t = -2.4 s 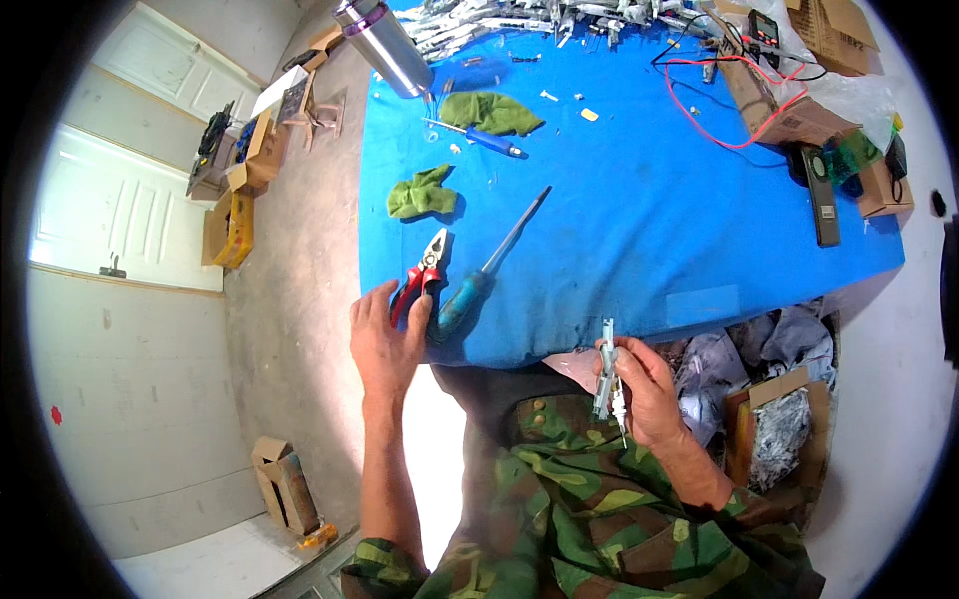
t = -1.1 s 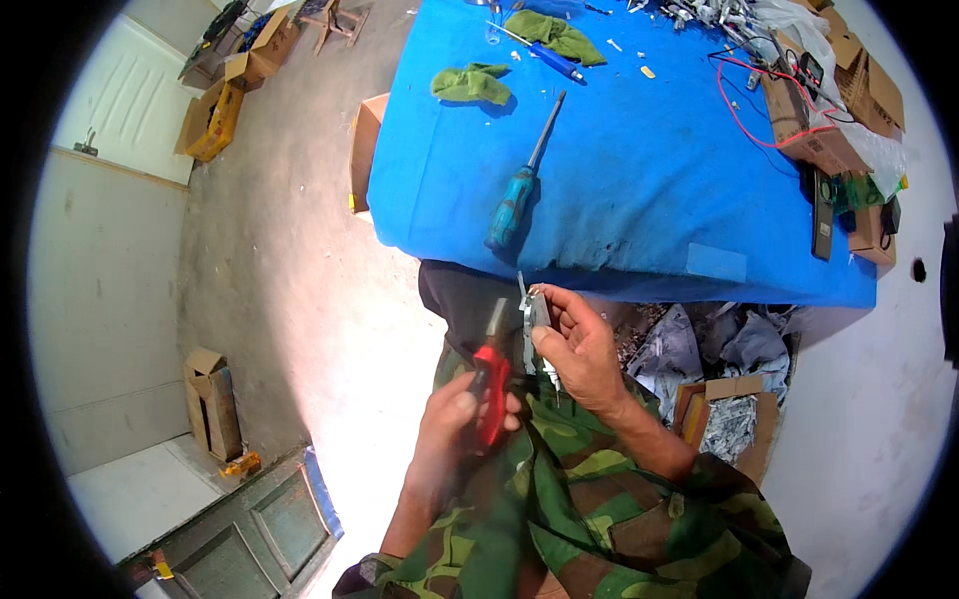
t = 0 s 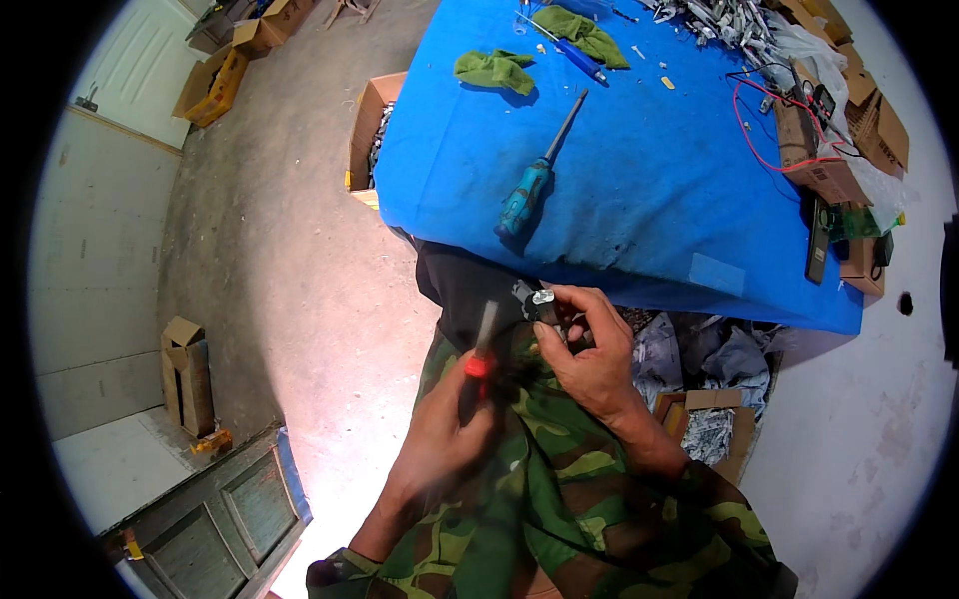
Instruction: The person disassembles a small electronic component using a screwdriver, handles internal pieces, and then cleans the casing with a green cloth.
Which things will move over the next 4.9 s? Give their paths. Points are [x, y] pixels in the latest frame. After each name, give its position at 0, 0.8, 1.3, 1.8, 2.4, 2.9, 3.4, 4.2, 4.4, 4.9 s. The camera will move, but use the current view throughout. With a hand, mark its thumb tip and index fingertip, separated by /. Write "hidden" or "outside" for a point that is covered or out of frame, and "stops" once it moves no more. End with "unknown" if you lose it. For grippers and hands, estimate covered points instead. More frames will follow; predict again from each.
red and black pliers: [479, 359] [491, 357] [498, 352] [488, 352] [461, 346] [490, 347] [504, 352] [532, 346] [513, 329] [535, 362]
small silver cylindrical motor: [545, 305] [555, 304] [552, 306] [550, 311] [570, 307] [565, 317] [634, 326] [686, 419] [681, 356] [630, 329]
long gray metal bracket: [524, 297] [540, 313] [534, 294] [531, 301] [512, 312] [533, 305] [615, 301] hidden hidden hidden
white plastic housing: hidden [562, 367] hidden hidden [569, 349] [571, 373] [630, 412] [671, 439] [672, 379] hidden
left hand: [485, 404]/[488, 359] [491, 413]/[492, 353] [488, 397]/[474, 339] [472, 392]/[471, 343] [450, 378]/[452, 346] [476, 380]/[477, 345] [495, 384]/[494, 346] [513, 376]/[520, 343] [500, 364]/[502, 329] [508, 389]/[512, 348]
right hand: [542, 331]/[555, 290] [546, 328]/[553, 289] [541, 331]/[560, 293] [546, 336]/[553, 300] [575, 320]/[551, 300] [553, 336]/[542, 316] [620, 329]/[617, 321] [695, 413]/[689, 410] [686, 354]/[675, 341] [623, 344]/[627, 311]

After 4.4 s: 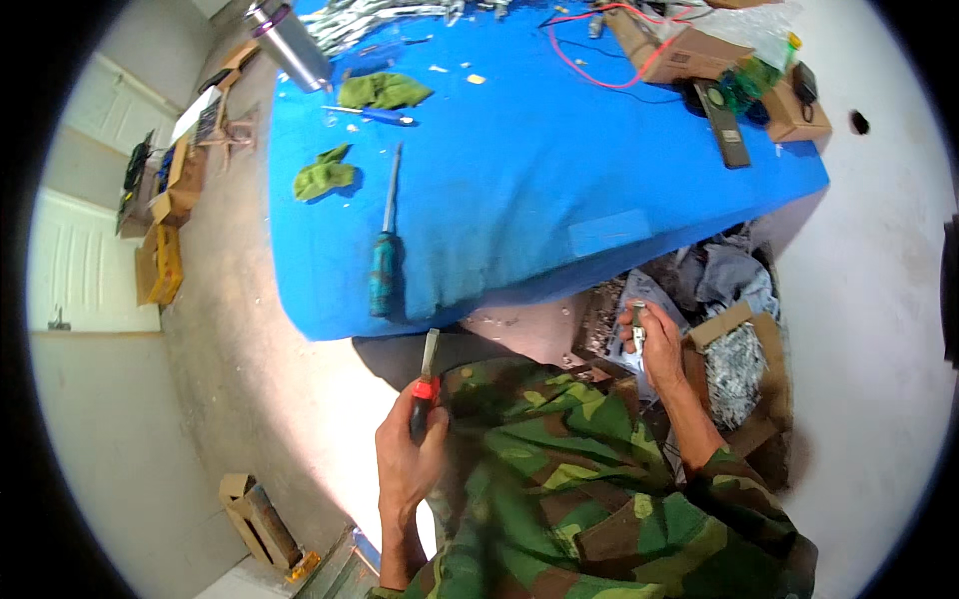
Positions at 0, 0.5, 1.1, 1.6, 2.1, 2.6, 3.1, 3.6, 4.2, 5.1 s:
red and black pliers: [426, 386] [453, 408] [384, 368] [324, 295] [327, 276] stops
small silver cylindrical motor: [638, 316] [525, 338] [526, 337] [515, 339] [503, 345] [485, 365] [479, 380] stops
white plastic housing: [640, 341] hidden hidden hidden hidden hidden [510, 382] hidden hidden hidden
left hand: [440, 416]/[431, 385] [455, 434]/[440, 400] [398, 391]/[383, 371] [343, 315]/[314, 307] [331, 301]/[307, 284] [466, 380]/[461, 371] [462, 389]/[456, 386] [444, 375]/[445, 375] [463, 398]/[453, 379] [461, 402]/[450, 387]
right hand: [640, 312]/[626, 304] [525, 355]/[516, 323] [529, 352]/[515, 322] [523, 356]/[501, 330] [511, 364]/[488, 335] [492, 385]/[475, 352] [486, 396]/[468, 370] [483, 401]/[463, 377] [483, 394]/[463, 372] [485, 397]/[467, 379]

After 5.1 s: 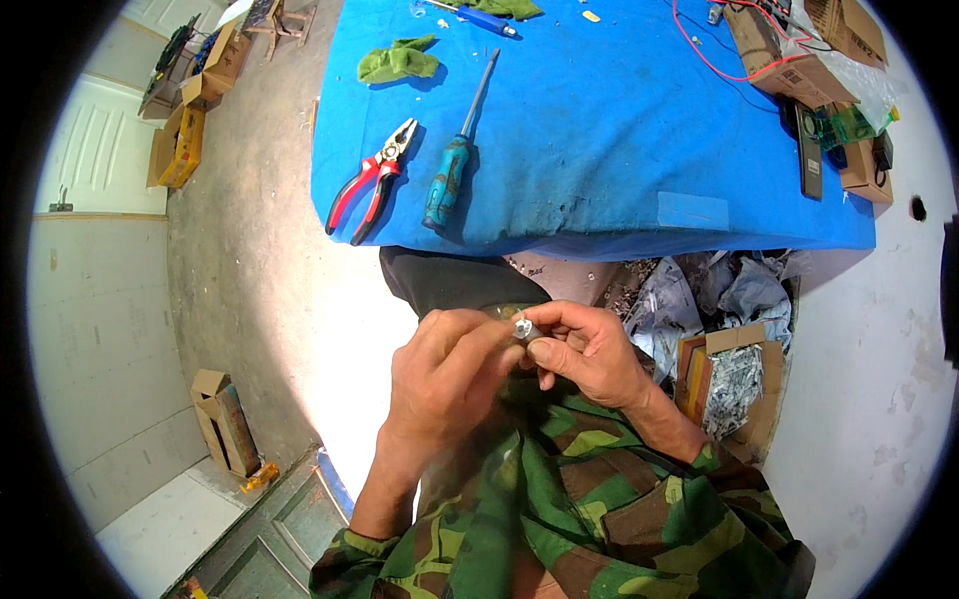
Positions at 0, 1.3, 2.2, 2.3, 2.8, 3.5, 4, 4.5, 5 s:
small silver cylindrical motor: [524, 329] [524, 342] [519, 343] [518, 342] [512, 341] [510, 337] [518, 325] [515, 334] [507, 342]
left hand: [507, 348]/[504, 328] [502, 351]/[504, 344] [490, 356]/[495, 344] [490, 354]/[493, 343] [482, 341]/[483, 333] [483, 333]/[482, 330] [479, 341]/[477, 332] [494, 347]/[493, 330] [482, 341]/[483, 339]
right hand: [534, 348]/[514, 322] [531, 361]/[514, 333] [523, 358]/[512, 331] [522, 358]/[510, 328] [516, 354]/[509, 324] [513, 357]/[509, 323] [518, 346]/[515, 311] [515, 356]/[506, 323] [511, 363]/[498, 332]

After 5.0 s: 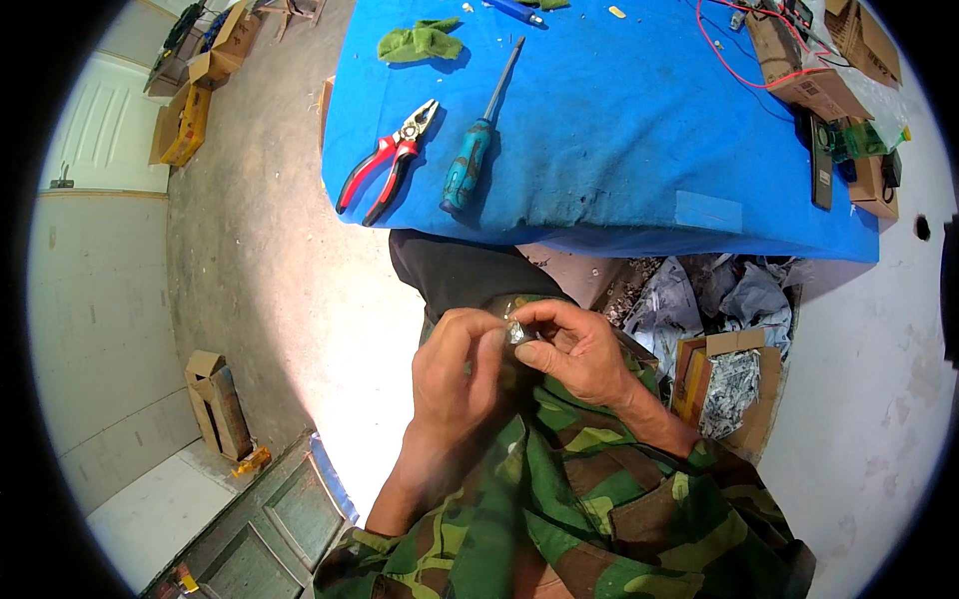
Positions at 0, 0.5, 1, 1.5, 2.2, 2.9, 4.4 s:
small silver cylindrical motor: [520, 332] [522, 334] [517, 334] [560, 299] [539, 296] [505, 313] [472, 272]
white plastic housing: hidden hidden hidden [562, 330] [546, 334] hidden [473, 310]
left hand: [495, 331]/[497, 328] [495, 335]/[496, 327] [490, 331]/[491, 330] [379, 319]/[379, 314] [350, 331]/[347, 330] [488, 328]/[484, 297] [447, 313]/[421, 282]
right hand: [523, 354]/[511, 322] [521, 356]/[514, 320] [522, 352]/[507, 316] [572, 304]/[544, 278] [547, 299]/[517, 283] [516, 326]/[498, 299] [475, 280]/[468, 260]

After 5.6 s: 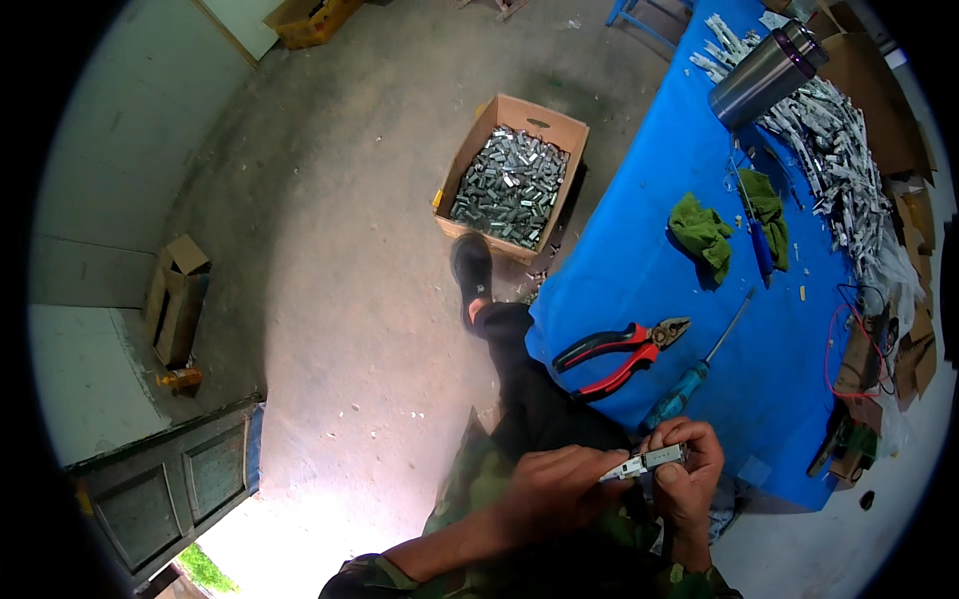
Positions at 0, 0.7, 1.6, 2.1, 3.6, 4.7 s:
small silver cylindrical motor: [665, 455] [621, 505] [606, 526] [590, 508] [569, 477] [570, 473]
white plastic housing: [623, 470] [582, 507] [585, 525] [577, 507] [561, 476] [561, 473]
left hand: [622, 486]/[622, 457] [568, 518]/[568, 500] [569, 527]/[582, 516] [559, 513]/[561, 505] [551, 487]/[553, 477] [560, 484]/[558, 465]
right hand: [661, 468]/[670, 438] [614, 509]/[614, 495] [601, 538]/[610, 521] [588, 523]/[598, 510] [568, 489]/[582, 481] [571, 483]/[586, 477]

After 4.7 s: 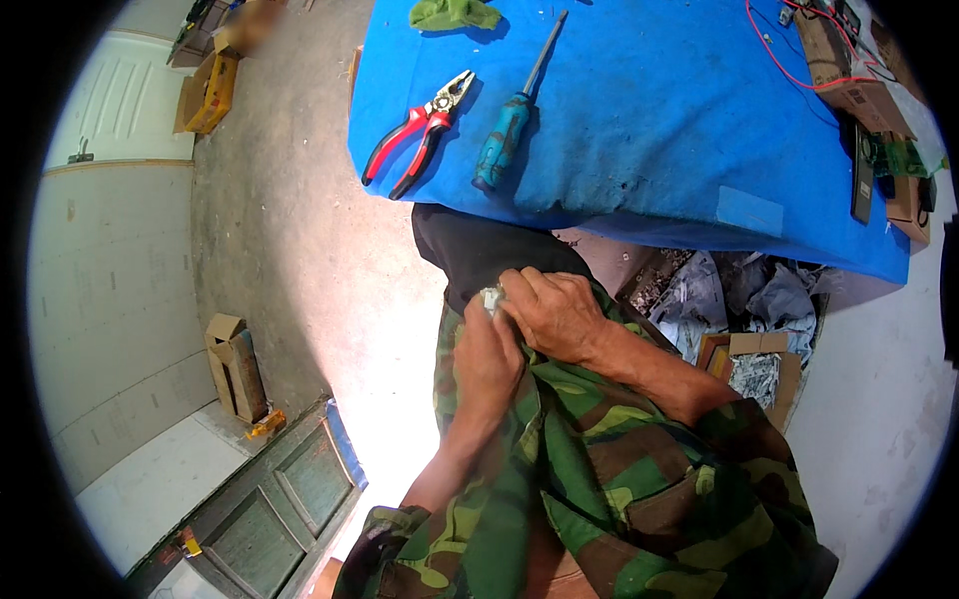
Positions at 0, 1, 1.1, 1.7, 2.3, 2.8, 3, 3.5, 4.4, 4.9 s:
small silver cylindrical motor: [502, 297] [517, 275] [516, 278] [524, 302] [522, 268] [520, 296] [519, 298] [520, 301] [525, 306] [529, 292]
white plastic housing: [490, 299] [502, 287] [501, 289] [501, 307] [517, 308] [456, 298] [465, 297] [460, 300] [467, 314] [450, 306]
left hand: [500, 314]/[491, 294] [514, 302]/[506, 276] [508, 303]/[501, 278] [496, 315]/[496, 297] [515, 313]/[509, 293] [487, 289]/[491, 284] [491, 288]/[499, 294] [488, 292]/[496, 297] [489, 307]/[493, 312] [478, 296]/[487, 298]
right hand: [504, 306]/[516, 293] [516, 286]/[522, 273] [517, 289]/[521, 276] [527, 307]/[515, 309] [519, 282]/[518, 270] [515, 307]/[509, 281] [513, 309]/[508, 283] [513, 314]/[508, 288] [515, 323]/[508, 298] [521, 311]/[510, 286]

